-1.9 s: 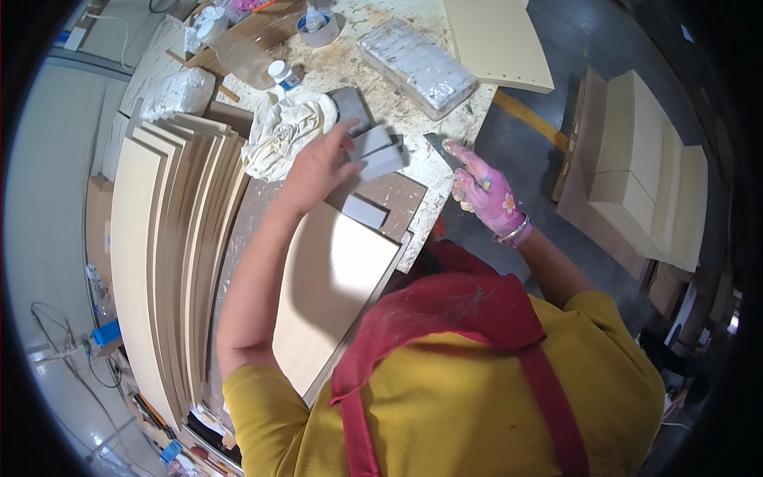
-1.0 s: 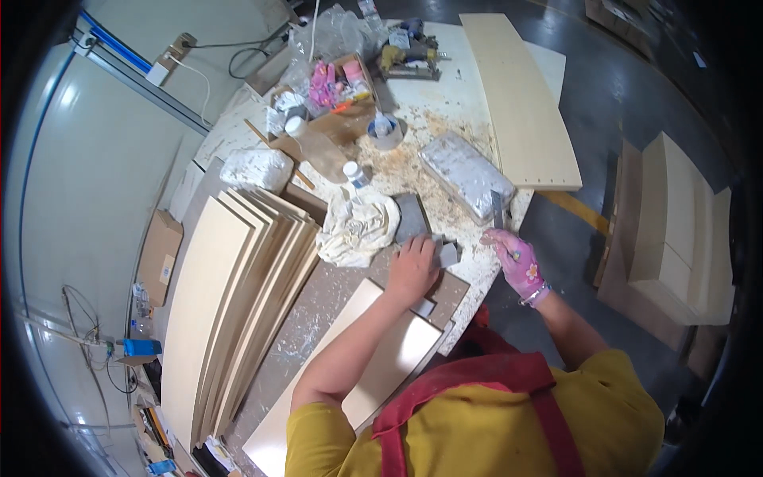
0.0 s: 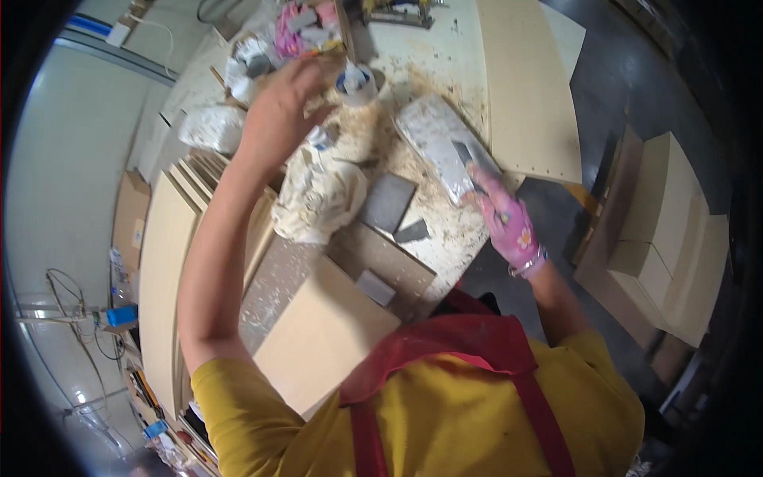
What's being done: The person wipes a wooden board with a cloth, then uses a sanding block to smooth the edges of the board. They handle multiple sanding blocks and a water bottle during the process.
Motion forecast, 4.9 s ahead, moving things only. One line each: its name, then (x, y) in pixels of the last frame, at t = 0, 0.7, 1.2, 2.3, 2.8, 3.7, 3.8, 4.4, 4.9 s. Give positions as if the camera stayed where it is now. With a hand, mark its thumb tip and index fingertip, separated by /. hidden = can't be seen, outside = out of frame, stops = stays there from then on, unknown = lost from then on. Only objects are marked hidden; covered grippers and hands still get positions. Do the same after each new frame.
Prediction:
flat dark metal scraper blade: (467, 160) (429, 141) (434, 146) stops
gray sanding block: (376, 287) (372, 275) (368, 274) (314, 399) (278, 387) (282, 369) (281, 369) (341, 379) (507, 370)
yellow sponge block: hidden hidden hidden (202, 420) (202, 420) (194, 420) (195, 426) (236, 386) hidden
left hand: (325, 105)/(321, 70) (373, 287)/(364, 262) (370, 285)/(355, 263) (321, 403)/(302, 392) (212, 440)/(212, 439) (189, 421)/(191, 415) (190, 426)/(191, 419) (226, 387)/(229, 378) (495, 290)/(507, 280)
right hand: (483, 199)/(475, 169) (456, 152)/(444, 131) (434, 237)/(435, 234) (319, 402)/(309, 386) (277, 387)/(277, 376) (279, 371)/(285, 358) (278, 370)/(283, 358) (345, 382)/(343, 366) (513, 374)/(509, 368)

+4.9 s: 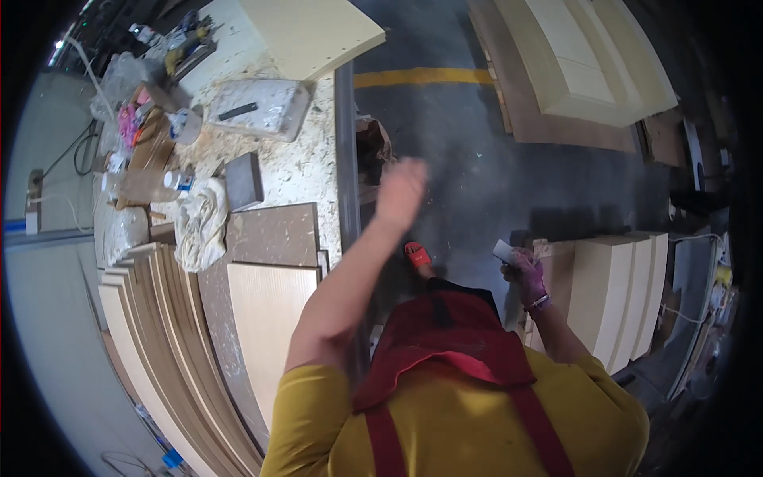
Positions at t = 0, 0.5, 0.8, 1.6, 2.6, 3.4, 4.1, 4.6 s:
gray sanding block: (507, 253) (429, 222) (329, 332) (324, 470) outside outside outside outside
left hand: (414, 185)/(416, 167) (400, 263)/(394, 263) (317, 371)/(295, 359) (341, 469)/(327, 472) outside outside outside outside
right hand: (515, 250)/(508, 250) (450, 215)/(430, 212) (337, 322)/(324, 326) (317, 474)/(318, 470) outside outside outside outside

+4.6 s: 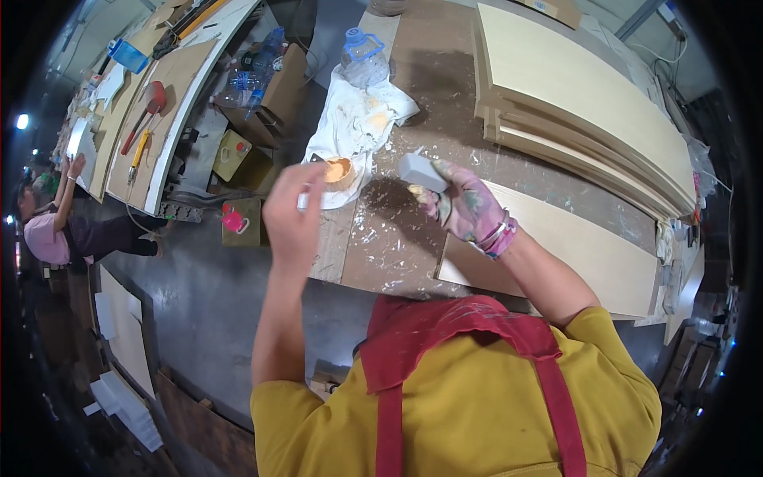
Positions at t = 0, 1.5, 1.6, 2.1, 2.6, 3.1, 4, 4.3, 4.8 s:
gray sanding block: (421, 173) (414, 189) (418, 193) (428, 206) (452, 214) (458, 213) (441, 203) stops
left hand: (320, 179)/(322, 169) (328, 160)/(322, 165) (324, 170)/(318, 174) (274, 212)/(274, 214) (254, 253)/(256, 255) (255, 215)/(256, 212) (277, 123)/(277, 125) (284, 78)/(283, 80) (283, 40)/(281, 32)
right hand: (440, 164)/(422, 170) (419, 196)/(414, 174) (423, 203)/(422, 179) (431, 208)/(430, 184) (456, 208)/(463, 194) (457, 212)/(479, 193) (446, 144)/(451, 147) (494, 176)/(501, 179) (491, 201)/(503, 200)

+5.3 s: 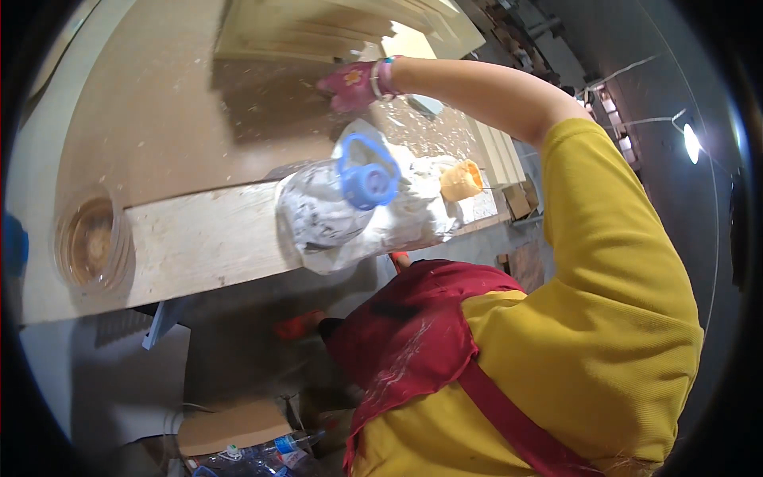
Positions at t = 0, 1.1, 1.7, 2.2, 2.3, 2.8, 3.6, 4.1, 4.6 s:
clear water bottle with blue label and handle: hidden (396, 417) (365, 298) (443, 209) (451, 202) (458, 209) (475, 188) (485, 167) (490, 162)
blue bottle cap: hidden (610, 323) (587, 228) (566, 206) (556, 216) (541, 208) (526, 202) (508, 199) (501, 197)
left hand: (193, 475)/outside (626, 281)/(615, 292) (610, 217)/(595, 199) (584, 205)/(574, 201) (570, 214)/(563, 209) (550, 211)/(546, 198) (534, 206)/(529, 193) (516, 200)/(505, 188) (507, 199)/(499, 187)
right hand: (337, 108)/(331, 99) (596, 263)/(582, 264) (577, 227)/(554, 208) (566, 201)/(531, 168) (558, 197)/(523, 165) (559, 196)/(506, 180) (513, 165)/(498, 174) (528, 136)/(520, 139) (537, 126)/(524, 129)

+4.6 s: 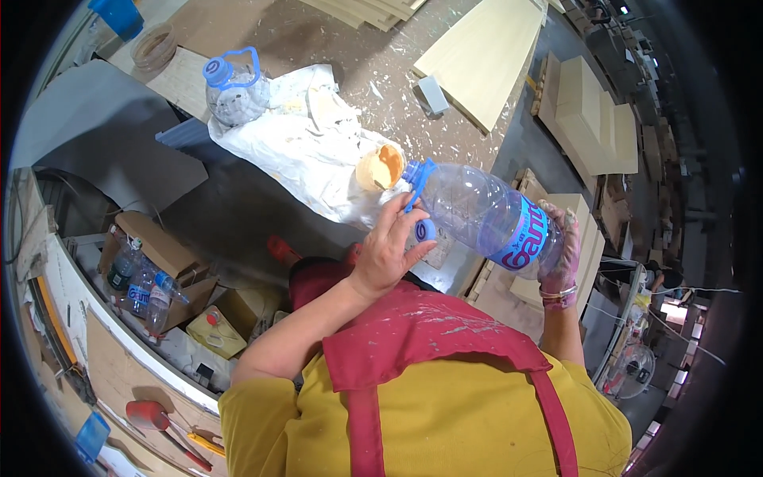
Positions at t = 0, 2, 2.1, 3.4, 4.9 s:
clear water bottle with blue label and handle: (484, 217) (486, 215) (486, 217) (485, 394) (113, 250)
blue bottle cap: (423, 230) (429, 230) (434, 233) (479, 447) (119, 255)
left hand: (433, 242)/(424, 213) (438, 244)/(429, 213) (439, 246)/(431, 215) (388, 353)/(389, 306) (120, 261)/(130, 257)
right hand: (573, 216)/(551, 208) (567, 212)/(548, 203) (560, 217)/(543, 209) (444, 329)/(385, 247) (212, 230)/(212, 223)

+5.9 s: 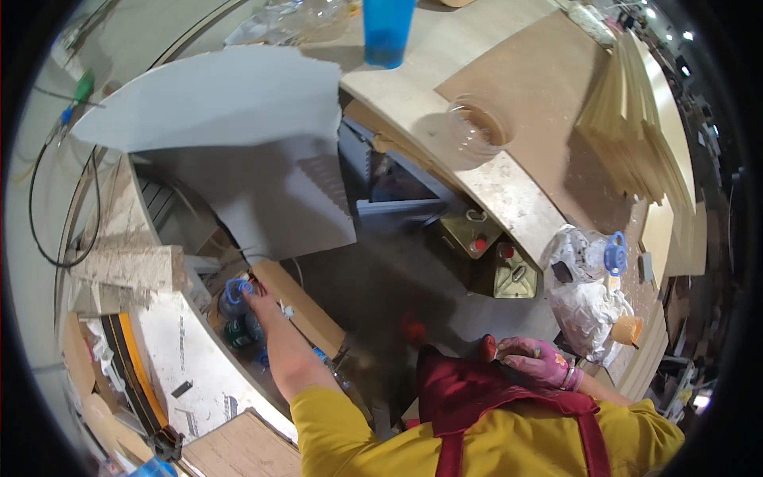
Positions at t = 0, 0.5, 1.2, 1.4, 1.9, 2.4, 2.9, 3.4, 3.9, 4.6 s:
blue shaker bottle with flip lid: (387, 29) (387, 29) (349, 1) (561, 185) (678, 416) (682, 384) hidden hidden hidden hidden
left hand: (241, 291)/(250, 286) (363, 40)/(321, 22) (334, 7)/outside (494, 212)/(374, 71) (625, 414)/(649, 361) (624, 395)/(644, 344) unknown
right hand: (511, 362)/(501, 351) (564, 367)/(543, 343) (640, 354)/(629, 324) (673, 342)/(670, 311) unknown

